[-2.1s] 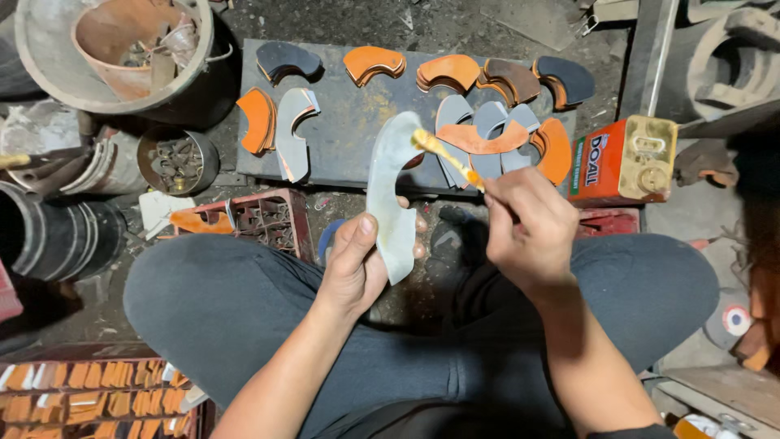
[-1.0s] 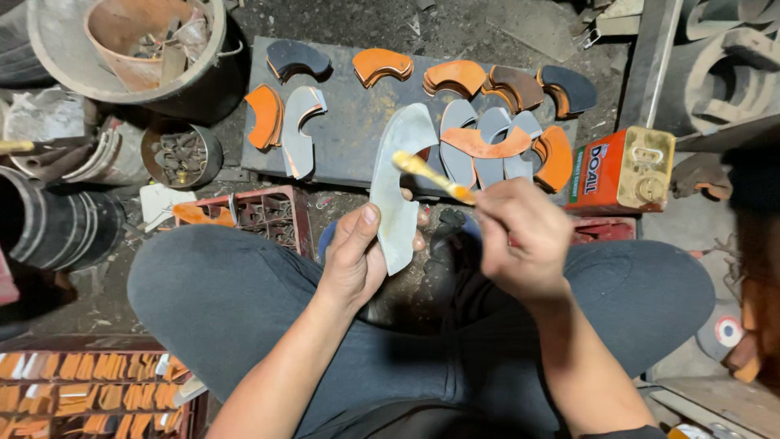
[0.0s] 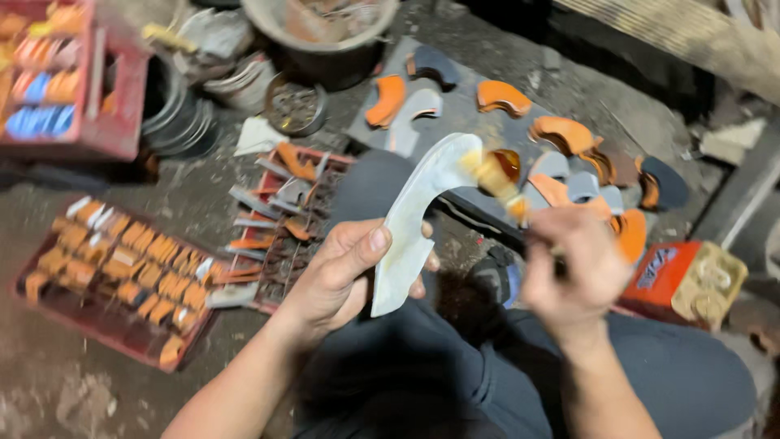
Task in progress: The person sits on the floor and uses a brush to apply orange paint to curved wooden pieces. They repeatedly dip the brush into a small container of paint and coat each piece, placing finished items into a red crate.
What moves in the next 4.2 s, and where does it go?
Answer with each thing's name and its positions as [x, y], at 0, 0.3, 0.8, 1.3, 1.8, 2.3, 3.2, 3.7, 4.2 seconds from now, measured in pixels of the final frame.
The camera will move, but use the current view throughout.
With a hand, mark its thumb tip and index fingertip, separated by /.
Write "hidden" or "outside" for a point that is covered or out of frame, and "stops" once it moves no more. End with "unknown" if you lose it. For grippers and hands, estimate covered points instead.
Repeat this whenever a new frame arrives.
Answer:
yellow toothbrush: [512, 201] [454, 153] [295, 180] [302, 181] [304, 184] [302, 189] [306, 192] [297, 195] [296, 199]
pale gray curved piece: [408, 213] [241, 255] [265, 264] [288, 248] [284, 249] [280, 256] [273, 254] [278, 248] hidden
left hand: [378, 231]/[427, 235] [220, 295]/[263, 277] [249, 256]/[274, 260] [273, 229]/[296, 239] [284, 226]/[292, 244] [273, 234]/[289, 249] [300, 246]/[280, 244] [292, 249]/[275, 253] [283, 226]/[284, 225]
right hand: [546, 228]/[543, 221] [476, 191]/[477, 184] [340, 198]/[331, 192] [342, 193]/[337, 190] [342, 197]/[338, 192] [337, 197]/[329, 193] [342, 203]/[338, 199] [337, 209]/[328, 200] [337, 208]/[325, 201]

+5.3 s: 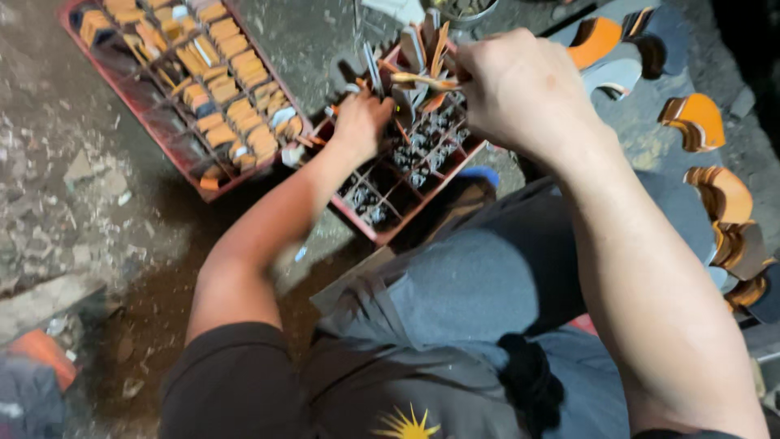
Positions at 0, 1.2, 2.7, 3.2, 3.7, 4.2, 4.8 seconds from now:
yellow toothbrush: [439, 84] [444, 85] outside outside outside outside outside
long orange curved piece: [702, 281] [702, 281] [702, 281] [702, 281] [721, 277] outside [777, 286]
left hand: [404, 133]/[399, 99] [397, 145]/[382, 93] outside [642, 257]/[674, 247] [675, 257]/[719, 246] outside [717, 260]/outside
right hand: [472, 88]/[471, 78] [477, 91]/[475, 78] outside outside outside outside outside

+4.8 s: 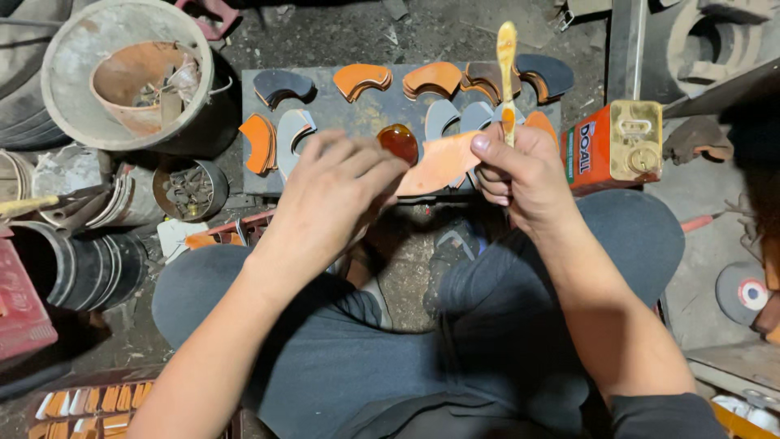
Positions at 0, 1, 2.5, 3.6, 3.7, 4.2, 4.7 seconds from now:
yellow toothbrush: [507, 104] [411, 154] [417, 160] [429, 114] [414, 130] [465, 104] [417, 163]
long orange curved piece: [427, 168] [312, 97] [328, 186] [315, 202] [316, 202] [350, 126] [327, 135]
left hand: [388, 199]/[402, 163] [294, 115]/[333, 108] [296, 240]/[320, 219] [279, 253]/[305, 235] [279, 247]/[305, 232] [309, 167]/[339, 160] [295, 170]/[320, 162]
right hand: [482, 139]/[497, 159] [432, 159]/[433, 151] [429, 165]/[429, 157] [448, 156]/[447, 144] [436, 162]/[435, 151] [485, 136]/[481, 131] [428, 167]/[429, 160]

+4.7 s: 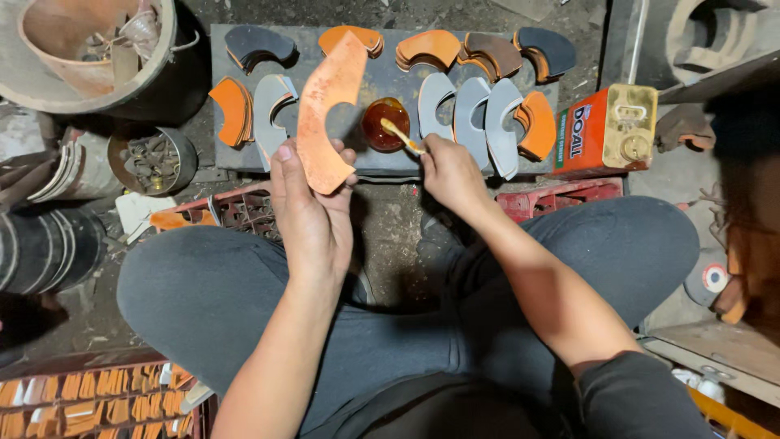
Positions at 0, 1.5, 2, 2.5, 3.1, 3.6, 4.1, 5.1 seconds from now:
yellow toothbrush: [409, 143] [402, 148] [413, 146] [404, 141] [403, 149] [441, 116] [420, 142] [428, 133]
long orange curved piece: [317, 110] [353, 126] [361, 127] [364, 130] [363, 125] [355, 117] [352, 117] [359, 126]
left hand: [279, 149]/[306, 140] [316, 156]/[340, 152] [325, 156]/[347, 153] [327, 159]/[348, 154] [324, 160]/[344, 153] [316, 162]/[338, 158] [311, 158]/[334, 154] [318, 158]/[337, 156]
right hand: [422, 148]/[423, 139] [434, 175]/[432, 160] [445, 169]/[442, 157] [438, 167]/[437, 153] [443, 168]/[439, 155] [457, 152]/[454, 140] [457, 163]/[454, 152] [473, 151]/[469, 140]

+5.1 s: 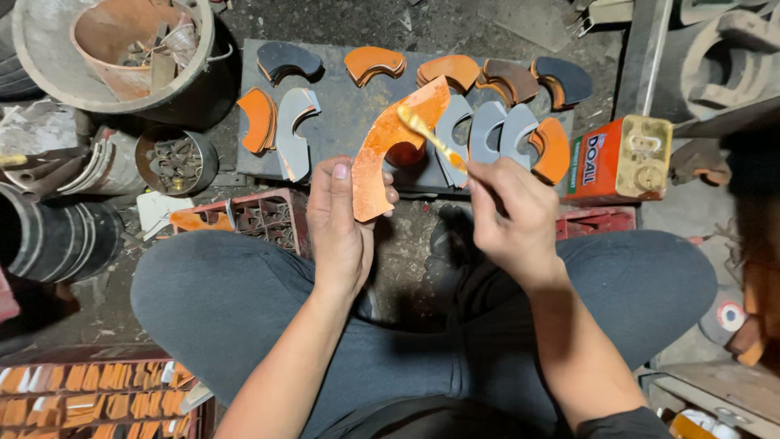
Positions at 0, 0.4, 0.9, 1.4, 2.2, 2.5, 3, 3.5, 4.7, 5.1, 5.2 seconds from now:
yellow toothbrush: [446, 150] [454, 143] [480, 131] [496, 121] [451, 147] [520, 116] [499, 122] [541, 101] [467, 146] [448, 168] [441, 173]
long orange curved piece: [380, 140] [385, 143] [380, 140] [387, 137] [389, 144] [390, 142] [383, 139] [397, 132] [409, 128] stops
left hand: [339, 168]/[358, 168] [342, 169]/[360, 169] [333, 167]/[353, 167] [339, 168]/[360, 169] [344, 170]/[362, 170] [347, 170]/[363, 170] [336, 168]/[357, 168] [370, 177]/[365, 165] [382, 176]/[357, 137] stops
right hand: [489, 171]/[486, 159] [490, 171]/[487, 160] [503, 164]/[502, 151] [518, 157]/[517, 142] [478, 180]/[476, 170] [533, 149]/[534, 137] [520, 158]/[519, 146] [553, 136]/[557, 129] [490, 178]/[488, 171] [487, 185]/[483, 182] [483, 190]/[478, 187]

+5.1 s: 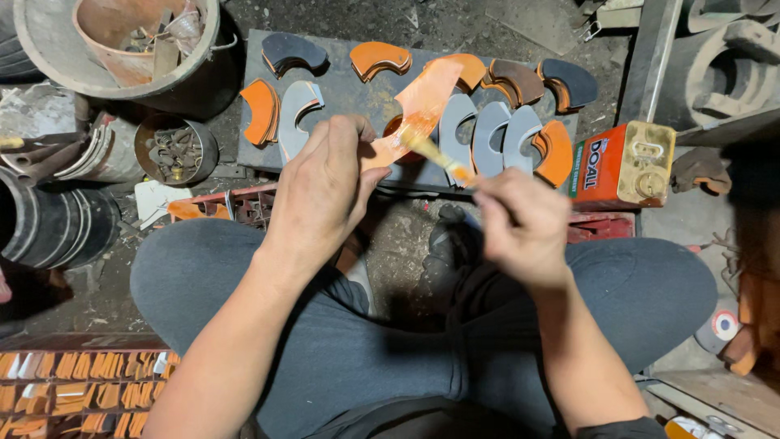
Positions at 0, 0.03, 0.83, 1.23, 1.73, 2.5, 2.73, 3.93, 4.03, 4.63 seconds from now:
yellow toothbrush: [451, 166] [444, 171] [462, 158] [463, 155] [486, 132] [481, 133] [480, 142] [498, 130] [471, 145] [505, 127]
long orange curved piece: [417, 122] [417, 122] [420, 127] [421, 132] [425, 137] [429, 138] [425, 137] stops
left hand: [385, 171]/[363, 135] [385, 170]/[362, 136] [377, 175]/[364, 141] [380, 179]/[367, 145] [382, 180]/[369, 150] [382, 182]/[372, 156] [378, 182]/[365, 150] stops
right hand: [490, 185]/[486, 181] [485, 190]/[481, 186] [502, 182]/[499, 175] [498, 179]/[497, 173] [512, 163]/[511, 156] [502, 167]/[502, 161] [510, 168]/[511, 162] [518, 168]/[519, 163] [507, 173]/[504, 165] [523, 159]/[523, 152]

